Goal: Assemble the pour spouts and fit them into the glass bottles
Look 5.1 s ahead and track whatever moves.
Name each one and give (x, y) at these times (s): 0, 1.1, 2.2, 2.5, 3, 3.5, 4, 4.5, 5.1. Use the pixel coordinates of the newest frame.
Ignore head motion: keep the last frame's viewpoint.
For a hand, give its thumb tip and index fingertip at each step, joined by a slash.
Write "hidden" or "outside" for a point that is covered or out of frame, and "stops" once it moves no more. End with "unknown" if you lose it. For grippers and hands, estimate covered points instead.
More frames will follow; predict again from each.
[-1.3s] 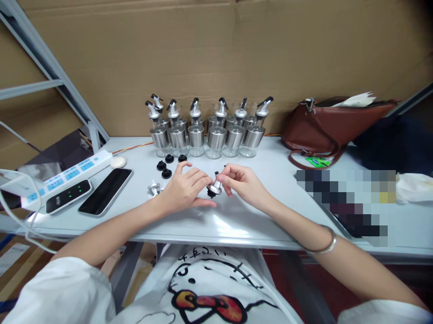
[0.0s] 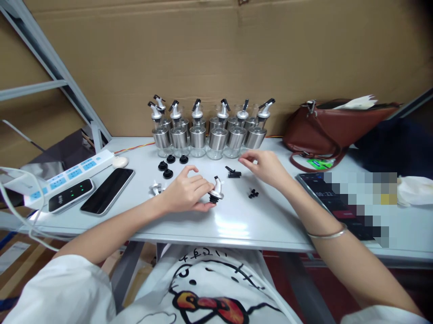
silver pour spout with black stopper: (216, 191) (206, 180) (203, 188) stops
black spout lever: (232, 170) (223, 169) (214, 192) stops
left hand: (217, 202)/(211, 192) (200, 189)/(206, 179) (215, 205)/(205, 185) (218, 202)/(202, 182) (216, 200)/(203, 184) (211, 196)/(204, 188) (216, 205)/(204, 183) (216, 204)/(202, 183) (214, 199)/(204, 186)
right hand: (239, 161)/(239, 165) (228, 170)/(229, 168) (217, 189)/(219, 186) (216, 194)/(217, 187) (216, 196)/(217, 190) (213, 193)/(216, 187) (216, 190)/(215, 185) (214, 190)/(216, 183) (214, 195)/(219, 190)

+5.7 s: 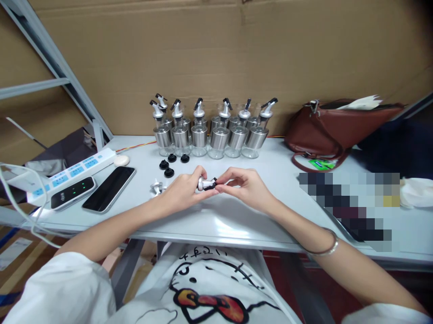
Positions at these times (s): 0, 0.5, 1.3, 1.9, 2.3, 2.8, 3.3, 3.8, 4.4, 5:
black spout lever: (211, 185) (213, 185) (210, 181) (217, 178) (218, 178) (218, 183) (218, 183) (216, 185) stops
left hand: (217, 192)/(206, 181) (211, 190)/(204, 181) (214, 184)/(207, 178) (213, 185)/(204, 173) (212, 185)/(208, 175) (212, 184)/(207, 177) (216, 196)/(206, 178) (217, 194)/(207, 181) (214, 192)/(208, 183) (212, 188)/(208, 183)
right hand: (216, 188)/(219, 186) (213, 190)/(216, 187) (215, 185)/(217, 180) (221, 176)/(215, 170) (221, 176)/(215, 170) (220, 180)/(215, 175) (219, 179)/(214, 175) (216, 189)/(213, 180) (216, 189)/(215, 183) (216, 191)/(213, 179)

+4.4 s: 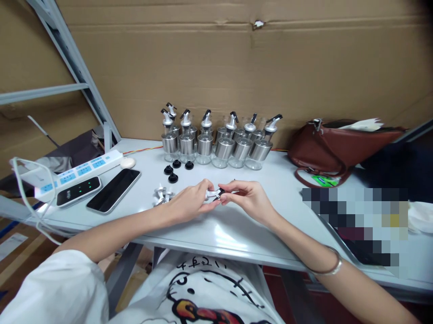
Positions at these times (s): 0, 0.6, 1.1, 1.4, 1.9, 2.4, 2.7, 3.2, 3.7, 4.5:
silver pour spout with black stopper: (211, 194) (212, 194) (214, 202) (214, 204) (214, 205) (213, 203) (214, 193) stops
black spout lever: (219, 194) (218, 194) (220, 204) (221, 206) (222, 207) (223, 206) (225, 193) (222, 183) (212, 178) (218, 182)
left hand: (218, 201)/(211, 191) (216, 197)/(212, 191) (219, 208)/(215, 200) (219, 211)/(216, 200) (218, 213)/(215, 202) (220, 215)/(217, 200) (217, 208)/(214, 187) (220, 205)/(217, 186) (216, 197)/(218, 185) (212, 203)/(218, 197)
right hand: (220, 198)/(219, 192) (220, 200)/(218, 188) (224, 213)/(223, 201) (224, 214)/(224, 203) (224, 214)/(225, 204) (223, 213)/(224, 204) (226, 195)/(223, 188) (226, 188)/(222, 177) (220, 197)/(219, 183) (219, 202)/(219, 192)

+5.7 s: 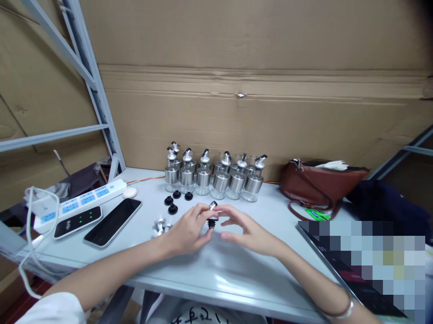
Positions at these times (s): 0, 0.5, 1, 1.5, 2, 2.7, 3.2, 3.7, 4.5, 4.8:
silver pour spout with black stopper: (212, 216) (212, 220) (211, 211) (206, 203) (205, 192) (220, 191) (223, 199) (222, 196) (221, 200) (221, 201)
black spout lever: (213, 205) (213, 206) (210, 198) (204, 191) (197, 186) (216, 182) (219, 187) (219, 185) (220, 189) (220, 190)
glass bottle with steel sleeve: (250, 174) (250, 174) (272, 163) (243, 207) (220, 240) (225, 242) (223, 238) stops
left hand: (210, 228)/(217, 217) (208, 231)/(216, 224) (210, 221)/(214, 216) (207, 217)/(213, 202) (219, 238)/(204, 186) (231, 230)/(223, 184) (233, 260)/(224, 198) (233, 253)/(221, 190) (232, 256)/(216, 192) (231, 259)/(218, 192)
right hand: (218, 235)/(212, 210) (274, 146)/(266, 151) (281, 150)/(278, 150) (261, 185)/(267, 171) (225, 212)/(226, 192) (227, 212)/(229, 187) (219, 226)/(224, 197) (219, 218)/(224, 195) (220, 221)/(226, 200) (218, 222)/(221, 203)

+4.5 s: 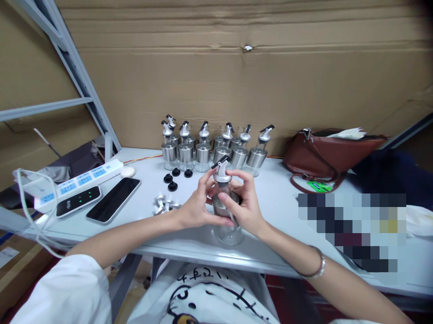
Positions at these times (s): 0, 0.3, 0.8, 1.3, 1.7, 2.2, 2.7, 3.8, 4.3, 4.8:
silver pour spout with black stopper: (222, 174) (222, 175) (221, 173) (224, 180) (264, 144) (275, 137) (263, 135) (260, 134) stops
black spout lever: (220, 162) (220, 163) (218, 161) (222, 167) (269, 129) (279, 129) (267, 128) (263, 127) stops
glass bottle with steel sleeve: (226, 212) (225, 212) (225, 216) (224, 216) (246, 187) (259, 162) (253, 157) stops
silver pour spout body: hidden hidden hidden hidden hidden hidden hidden (174, 209) (196, 193) (220, 200)
left hand: (232, 228)/(216, 167) (231, 230)/(218, 167) (232, 225)/(218, 169) (233, 231)/(222, 177) (227, 220)/(223, 177) (221, 227)/(233, 214) (220, 230)/(225, 222) unknown
right hand: (220, 196)/(226, 175) (219, 198)/(221, 178) (220, 192)/(221, 175) (221, 196)/(225, 183) (254, 160)/(270, 141) (266, 145)/(273, 139) (256, 143)/(264, 136) (181, 208)/(179, 202) (198, 193)/(194, 192) (223, 202)/(215, 198)

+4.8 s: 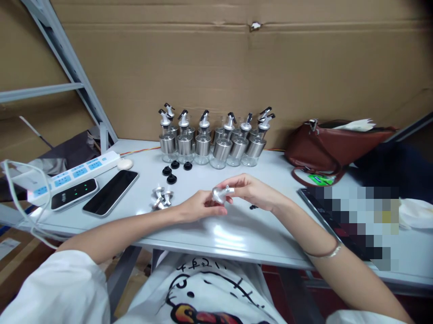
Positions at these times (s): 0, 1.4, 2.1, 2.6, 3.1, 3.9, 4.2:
silver pour spout body: (221, 193) (216, 195) (213, 193) (213, 194) (213, 195) (213, 193) (230, 181)
left hand: (230, 212)/(229, 207) (224, 199)/(214, 222) (222, 196)/(214, 220) (222, 196)/(214, 220) (222, 199)/(213, 222) (222, 199)/(201, 212) (180, 160)/(178, 164)
right hand: (224, 196)/(216, 191) (225, 202)/(224, 206) (223, 189)/(226, 183) (223, 189)/(223, 186) (225, 187)/(212, 189) (222, 189)/(218, 189) (231, 172)/(237, 178)

